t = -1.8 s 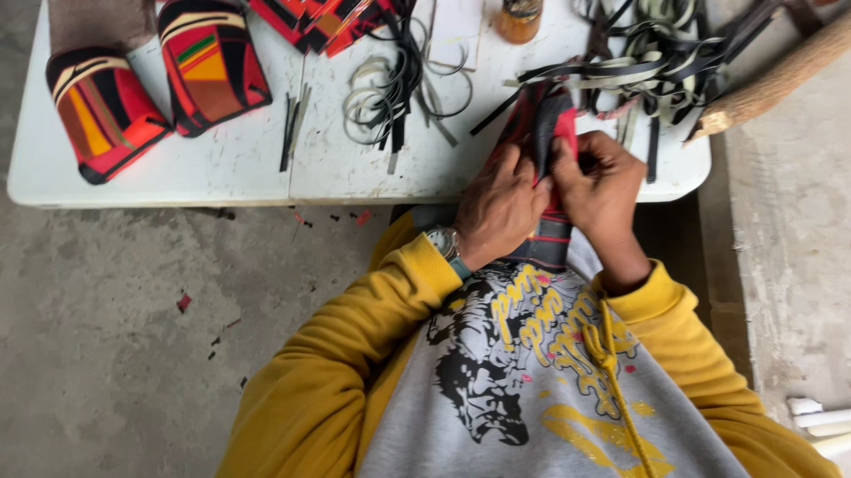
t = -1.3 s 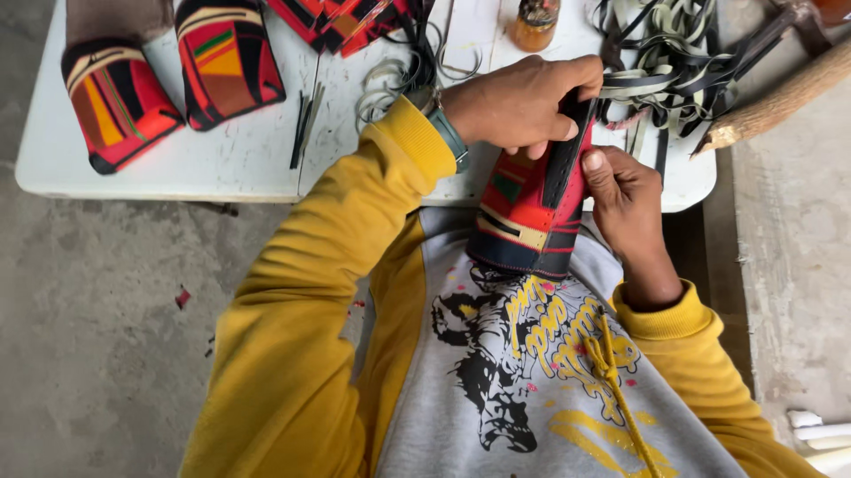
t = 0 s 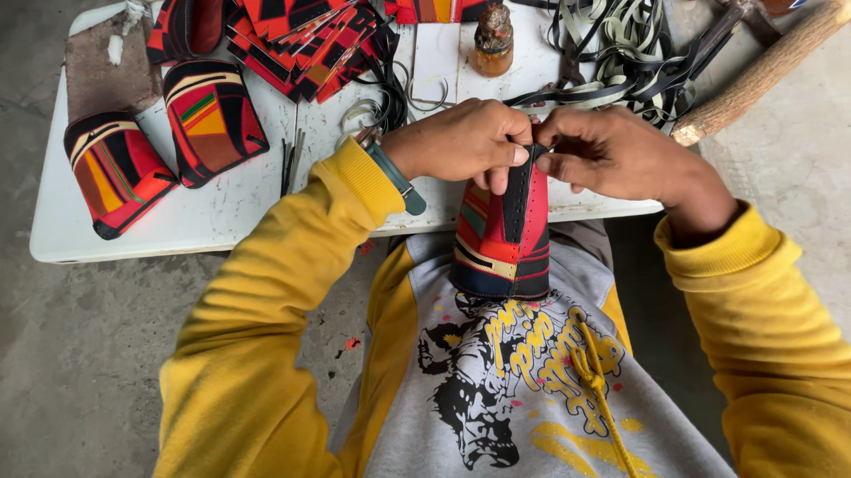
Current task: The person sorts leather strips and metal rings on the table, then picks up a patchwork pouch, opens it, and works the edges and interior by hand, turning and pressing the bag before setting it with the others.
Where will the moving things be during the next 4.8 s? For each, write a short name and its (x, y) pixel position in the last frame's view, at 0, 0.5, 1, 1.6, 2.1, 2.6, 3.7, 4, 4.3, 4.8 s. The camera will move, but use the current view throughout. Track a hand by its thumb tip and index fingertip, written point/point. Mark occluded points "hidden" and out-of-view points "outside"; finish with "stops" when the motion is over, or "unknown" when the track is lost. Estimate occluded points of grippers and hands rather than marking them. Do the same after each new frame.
red patchwork leather pouch: (505, 226) (504, 236) (503, 212) (483, 142) (503, 157) (504, 148) (692, 102) (737, 93) (659, 105) (492, 79)
small amber glue jar: (492, 42) (492, 42) (492, 42) (492, 42) (492, 42) (492, 42) (492, 42) (508, 25) (513, 16) hidden
left hand: (523, 155)/(518, 160) (528, 155)/(526, 165) (509, 135)/(500, 145) (494, 238)/(511, 227) (514, 266)/(532, 239) (533, 282)/(548, 246) (492, 131)/(438, 72) (522, 55)/(500, 17) (477, 35)/outside (364, 149)/(356, 135)
right hand: (552, 165)/(550, 151) (540, 180)/(547, 166) (527, 178)/(539, 117) (656, 154)/(642, 146) (639, 151)/(627, 140) (621, 167)/(607, 158) (699, 195)/(737, 135) (734, 197)/(785, 144) (642, 217)/(680, 168) (515, 162)/(537, 121)

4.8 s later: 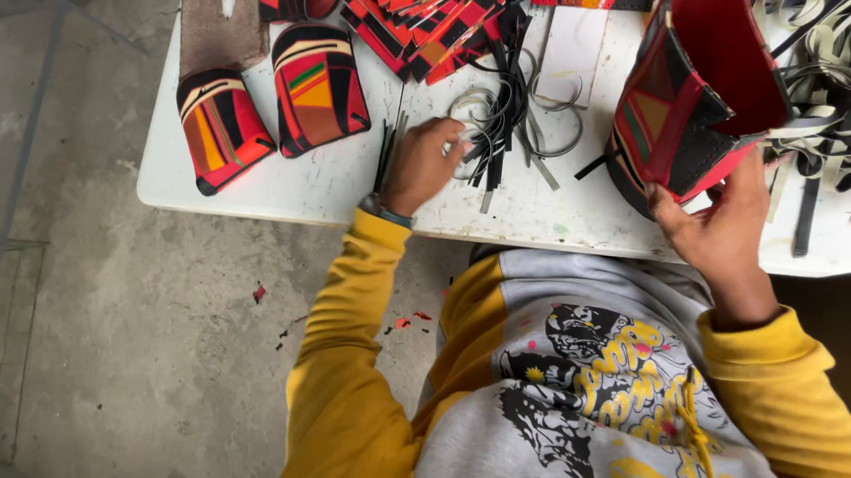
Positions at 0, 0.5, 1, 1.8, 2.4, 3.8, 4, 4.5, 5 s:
red patchwork leather pouch: (694, 106) (715, 115) (715, 115) (715, 115) (715, 115) (676, 129) (742, 96) outside (633, 147)
thin black leather strip: hidden hidden hidden (532, 55) (615, 157) (757, 214) (819, 223) outside (710, 138)
left hand: (471, 143)/(465, 126) (566, 109)/(566, 101) (577, 101)/(575, 93) (548, 24)/(551, 14) (621, 119)/(620, 87) (701, 46)/(696, 27) (677, 50)/(670, 39) (744, 138)/(789, 99) (565, 217)/(554, 158)
right hand: (657, 190)/(700, 148) (650, 240)/(761, 147) (740, 219)/(771, 206) (772, 218)/(795, 185) (661, 240)/(725, 165) (737, 247)/(738, 236) (791, 234)/(801, 220) outside (693, 195)/(715, 108)

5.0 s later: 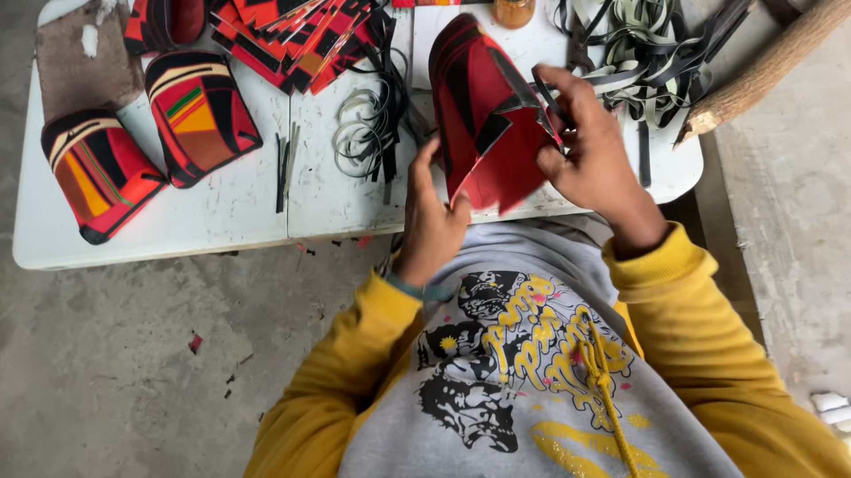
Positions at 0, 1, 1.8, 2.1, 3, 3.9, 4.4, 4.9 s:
red patchwork leather pouch: (489, 117) (459, 90) (475, 121) (510, 106) (534, 91) (534, 91) (528, 75) (492, 102)
thin black leather strip: (548, 98) (481, 173) hidden hidden hidden hidden hidden hidden
thin black leather strip: hidden hidden hidden hidden hidden (591, 172) (545, 195) hidden
left hand: (459, 193)/(433, 141) (486, 137)/(503, 90) (486, 153)/(492, 106) (378, 110)/(369, 105) (441, 96)/(436, 96) (552, 212)/(548, 194) (556, 146)/(587, 106) (466, 187)/(503, 131)
right hand: (550, 150)/(544, 72) (495, 187)/(488, 181) (448, 224)/(432, 172) (481, 186)/(493, 122) (499, 202)/(500, 191) (565, 195)/(564, 180) (537, 210)/(536, 194) (497, 166)/(496, 161)

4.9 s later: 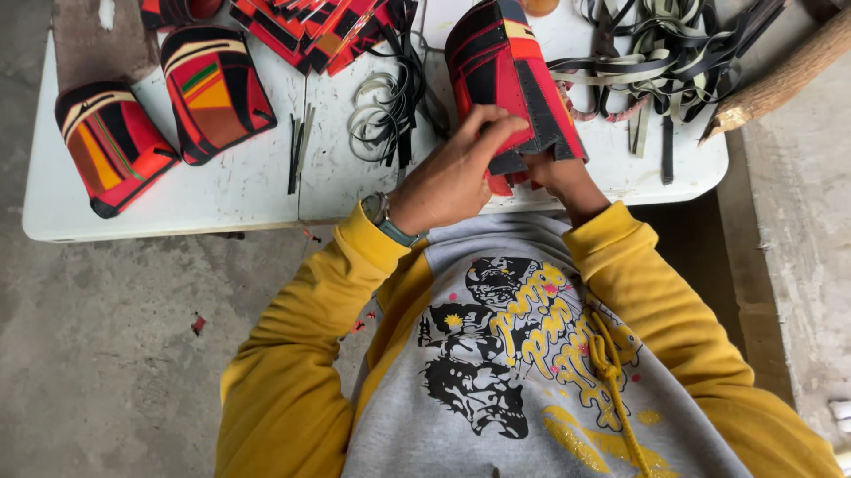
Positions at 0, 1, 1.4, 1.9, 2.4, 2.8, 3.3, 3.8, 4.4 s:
red patchwork leather pouch: (512, 90) (538, 94) (534, 100) (532, 99) (531, 96) (530, 96) (531, 92) (530, 92) (548, 81)
left hand: (483, 175)/(526, 117) (527, 246)/(535, 211) (510, 243)/(498, 192) (487, 226)/(499, 194) (484, 233)/(499, 181) (488, 230)/(499, 178) (493, 221)/(499, 175) (495, 216)/(501, 171) (526, 182)/(571, 108)
right hand: (512, 158)/(511, 153) (510, 165)/(507, 114) (528, 176)/(522, 121) (526, 155)/(519, 125) (522, 154)/(511, 122) (519, 154)/(512, 119) (518, 155)/(511, 120) (520, 148)/(510, 119) (516, 157)/(515, 112)

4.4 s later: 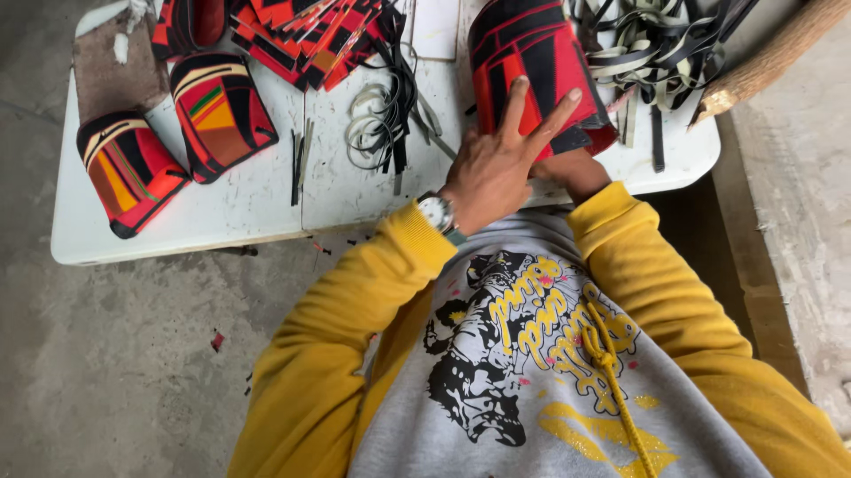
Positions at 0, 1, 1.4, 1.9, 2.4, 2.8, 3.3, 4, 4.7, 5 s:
red patchwork leather pouch: (536, 80) (519, 62) (515, 65) (507, 69) (500, 72) (517, 82) (567, 54) (498, 60) (484, 85) (486, 90)
left hand: (520, 179)/(556, 103) (548, 103)/(581, 75) (484, 79)/(511, 42) (482, 112)/(508, 66) (466, 123)/(492, 74) (476, 133)/(456, 109) (601, 166)/(551, 88) (590, 155)/(583, 56) (471, 131)/(500, 72) (470, 141)/(500, 81)
right hand: (512, 157)/(508, 113) (489, 122)/(483, 92) (495, 138)/(496, 136) (494, 148)/(494, 141) (484, 145)/(485, 131) (484, 163)/(487, 148) (562, 112)/(546, 88) (500, 114)/(493, 86) (503, 193)/(488, 155) (505, 194)/(493, 157)

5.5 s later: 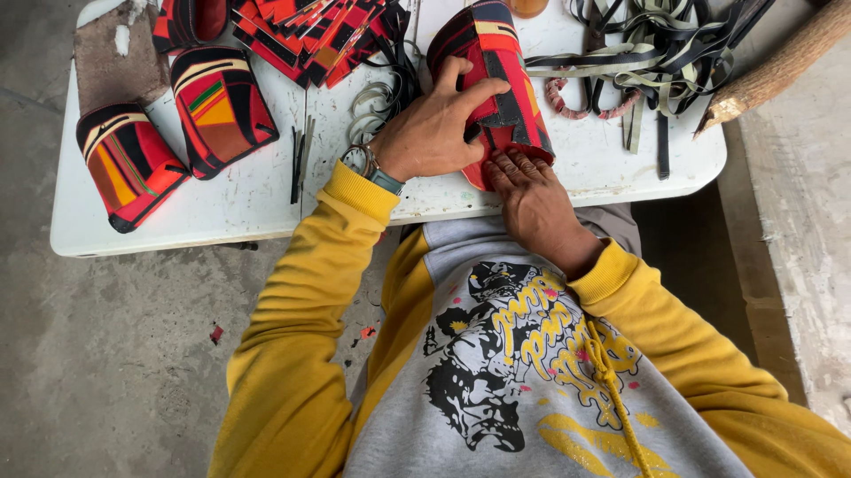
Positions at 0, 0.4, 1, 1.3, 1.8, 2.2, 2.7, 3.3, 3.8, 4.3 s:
thin black leather strip: hidden hidden hidden hidden hidden hidden hidden hidden (509, 136) (498, 110)
left hand: (474, 143)/(505, 85) (468, 137)/(499, 78) (474, 130)/(503, 75) (471, 132)/(498, 74) (472, 128)/(500, 73) (471, 127)/(498, 71) (469, 126)/(494, 77) (463, 128)/(482, 78) (500, 99)/(501, 56) (480, 102)/(487, 57)
right hand: (507, 193)/(494, 162) (493, 177)/(484, 149) (488, 165)/(496, 161) (482, 157)/(492, 160) (487, 159)/(492, 154) (482, 161)/(480, 143) (469, 140)/(466, 128) (460, 119)/(454, 103) (536, 198)/(525, 155) (532, 204)/(513, 154)

